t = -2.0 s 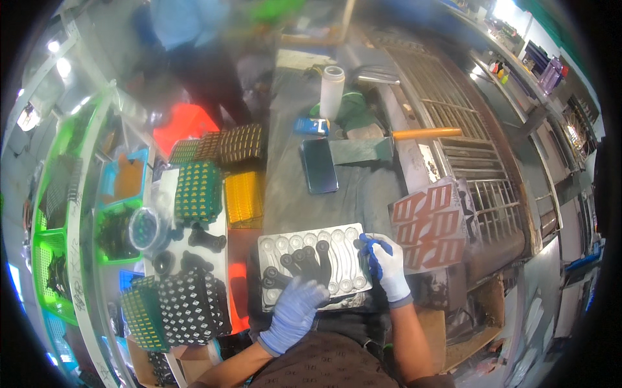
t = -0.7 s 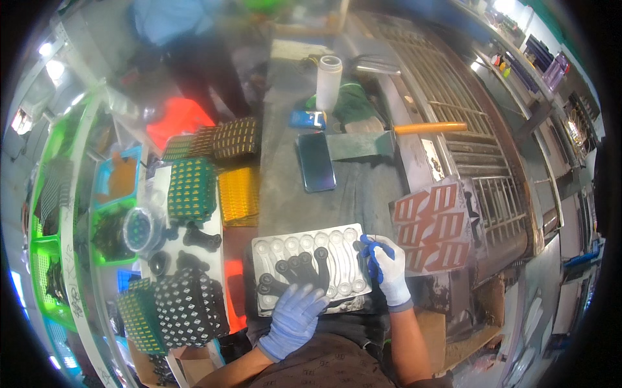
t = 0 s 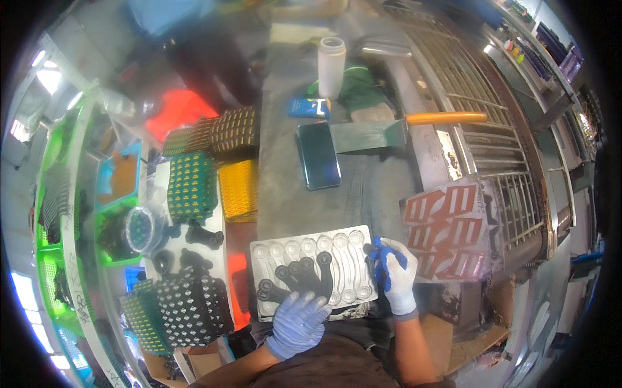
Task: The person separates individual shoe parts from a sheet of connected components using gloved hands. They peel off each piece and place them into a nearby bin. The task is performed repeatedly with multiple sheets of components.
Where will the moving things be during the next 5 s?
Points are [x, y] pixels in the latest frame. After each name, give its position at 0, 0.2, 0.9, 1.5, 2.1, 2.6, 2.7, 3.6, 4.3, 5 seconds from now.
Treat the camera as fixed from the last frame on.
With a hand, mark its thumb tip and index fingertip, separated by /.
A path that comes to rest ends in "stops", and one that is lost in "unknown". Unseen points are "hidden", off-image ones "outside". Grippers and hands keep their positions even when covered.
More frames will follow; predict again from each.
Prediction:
bunch of black bone-shaped rubber parts: [299, 277] [300, 278] [302, 279] [302, 278] [300, 278] [300, 277] [302, 277] outside outside hidden
left hand: [319, 320]/[329, 308] [320, 321]/[330, 308] [325, 319]/[332, 306] [325, 319]/[332, 306] [322, 319]/[329, 300] [322, 316]/[328, 299] [319, 312]/[319, 295] outside unknown
right hand: [387, 251]/[379, 240] [387, 252]/[379, 241] [390, 249]/[383, 239] [389, 249]/[383, 239] [388, 248]/[381, 238] [388, 244]/[382, 234] [390, 241]/[385, 231] [361, 225]/[355, 218] [348, 233]/[344, 226] [357, 290]/[353, 288]

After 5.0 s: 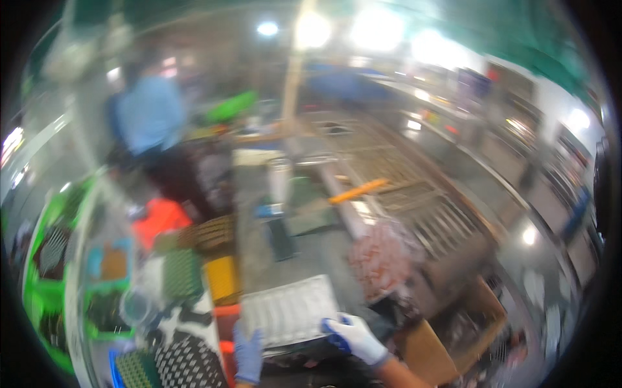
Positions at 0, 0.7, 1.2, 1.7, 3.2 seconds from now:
silver mold sheet with bone-shaped cavities: [290, 312] [528, 277] hidden hidden hidden
bunch of black and yellow shoe parts: hidden [294, 311] [294, 311] [290, 315] [288, 340]
left hand: [258, 331]/[243, 319] [306, 318]/[303, 295] [304, 340]/[296, 319] [288, 329]/[277, 313] [283, 338]/[281, 327]
right hand: [330, 319]/[328, 323] [528, 296]/[523, 297] [447, 290]/[440, 283] [304, 323]/[301, 319] [304, 330]/[299, 329]

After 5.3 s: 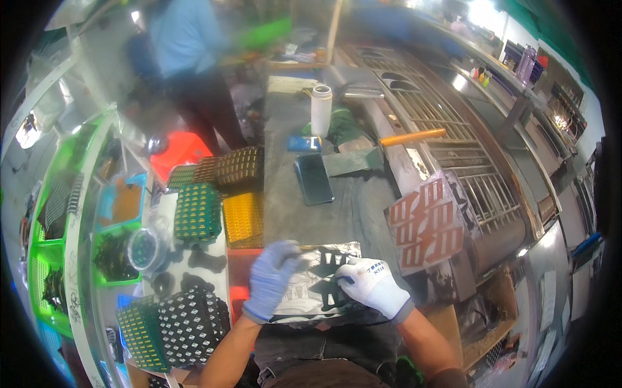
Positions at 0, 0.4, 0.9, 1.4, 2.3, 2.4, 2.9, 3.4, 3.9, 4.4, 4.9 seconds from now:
bunch of black and yellow shoe parts: [309, 258] [327, 261] [306, 251] [295, 257] [302, 262] [302, 261] [228, 277] [223, 295] [230, 288] [219, 290] [216, 295]
black toothed shoe part: [331, 293] [331, 293] [331, 293] [330, 292] [390, 256] [381, 265] hidden hidden hidden hidden hidden
small blue pick tool: [345, 279] [352, 268] [364, 263] [343, 279] [342, 278] [341, 278] [340, 277] [372, 244] [375, 245] [374, 245] hidden
left hand: [300, 261]/[297, 253] [321, 268]/[322, 257] [308, 251]/[307, 243] [293, 262]/[288, 250] [298, 264]/[291, 252] [298, 265]/[292, 253] [220, 280]/[225, 272] [213, 298]/[220, 292] [223, 296]/[220, 289] [224, 298]/[216, 285] [224, 302]/[217, 290]
right hand: [340, 281]/[339, 277] [335, 272]/[338, 260] [363, 259]/[359, 258] [342, 281]/[337, 273] [399, 266]/[393, 265] [380, 278]/[382, 259] [342, 296]/[340, 279] [373, 255]/[374, 241] stops

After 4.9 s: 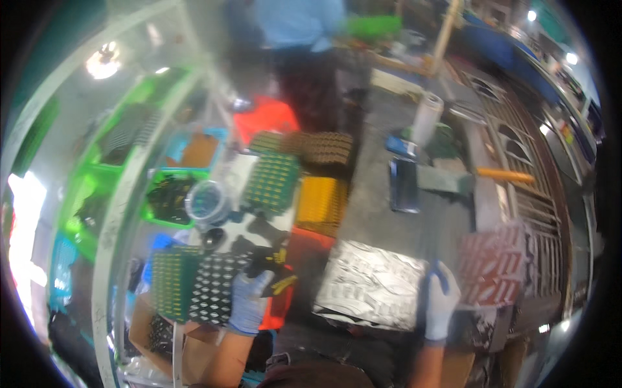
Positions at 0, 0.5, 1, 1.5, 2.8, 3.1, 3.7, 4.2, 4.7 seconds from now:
bunch of black and yellow shoe parts: [270, 269] [100, 205] hidden hidden hidden hidden hidden hidden hidden
bunch of black and yellow shoe parts: hidden hidden hidden hidden [364, 274] [364, 274] [362, 276] [302, 248] [343, 307]
small blue pick tool: hidden hidden hidden [410, 316] [451, 317] [437, 310] [409, 296] [386, 284] [372, 310]
left hand: [275, 277]/[273, 264] [128, 212]/[119, 204] [329, 287]/[319, 263] [351, 276]/[347, 245] [363, 305]/[369, 285] [360, 271]/[361, 252] [361, 270]/[363, 249] [299, 239]/[307, 233] [338, 303]/[345, 294]
right hand: [435, 279]/[440, 265] [432, 277]/[435, 268] [414, 315]/[421, 301] [397, 320]/[402, 304] [446, 324]/[450, 312] [389, 276]/[389, 270] [382, 276]/[381, 270] [379, 288]/[377, 280] [366, 314]/[362, 302]

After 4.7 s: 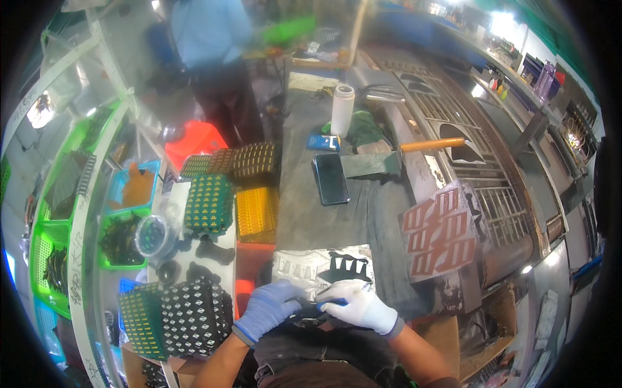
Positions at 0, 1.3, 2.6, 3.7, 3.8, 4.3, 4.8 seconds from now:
bunch of black and yellow shoe parts: [306, 307] [335, 271] [305, 259] [311, 258] [309, 257] [311, 268] [307, 269]
black toothed shoe part: [342, 300] [342, 300] [337, 295] [398, 287] [390, 310] hidden hidden
small blue pick tool: [330, 304] [365, 268] [356, 288] [414, 280] [420, 264] [356, 273] [321, 264]
left hand: [297, 305]/[301, 295] [335, 270]/[329, 252] [306, 269]/[303, 247] [306, 265]/[301, 244] [306, 264]/[301, 244] [291, 268]/[285, 252] [302, 275]/[302, 255]
right hand: [325, 308]/[319, 299] [355, 273]/[352, 265] [350, 290]/[349, 280] [413, 278]/[407, 277] [417, 275]/[414, 264] [361, 287]/[355, 272] [332, 287]/[323, 266]

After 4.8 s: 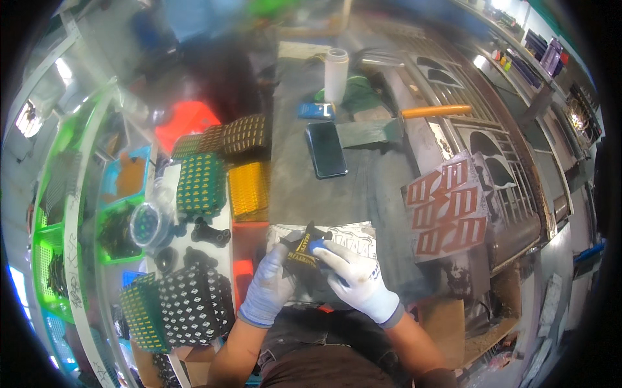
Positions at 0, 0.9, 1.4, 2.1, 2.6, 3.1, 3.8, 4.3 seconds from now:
silver mold sheet with toothed cavities: [322, 262] [322, 262] [322, 262] [322, 262] [322, 262] [325, 254] [525, 231] [552, 303]
bunch of black and yellow shoe parts: [305, 248] [232, 273] [233, 270] [202, 255] hidden hidden hidden hidden
small blue pick tool: [318, 245] [387, 224] [387, 224] hidden hidden hidden hidden hidden
left hand: [298, 257]/[297, 235] [230, 279]/[224, 264] [229, 277]/[220, 262] [201, 265]/[190, 242] [213, 233]/[208, 220] [296, 259]/[279, 243] [339, 260]/[336, 229] [331, 270]/[323, 234]
right hand: [331, 269]/[320, 247] [384, 233]/[386, 217] [385, 234]/[388, 219] [385, 232]/[384, 221] [383, 232]/[384, 219] [375, 263]/[373, 249] [530, 295]/[523, 291] [542, 295]/[537, 293]

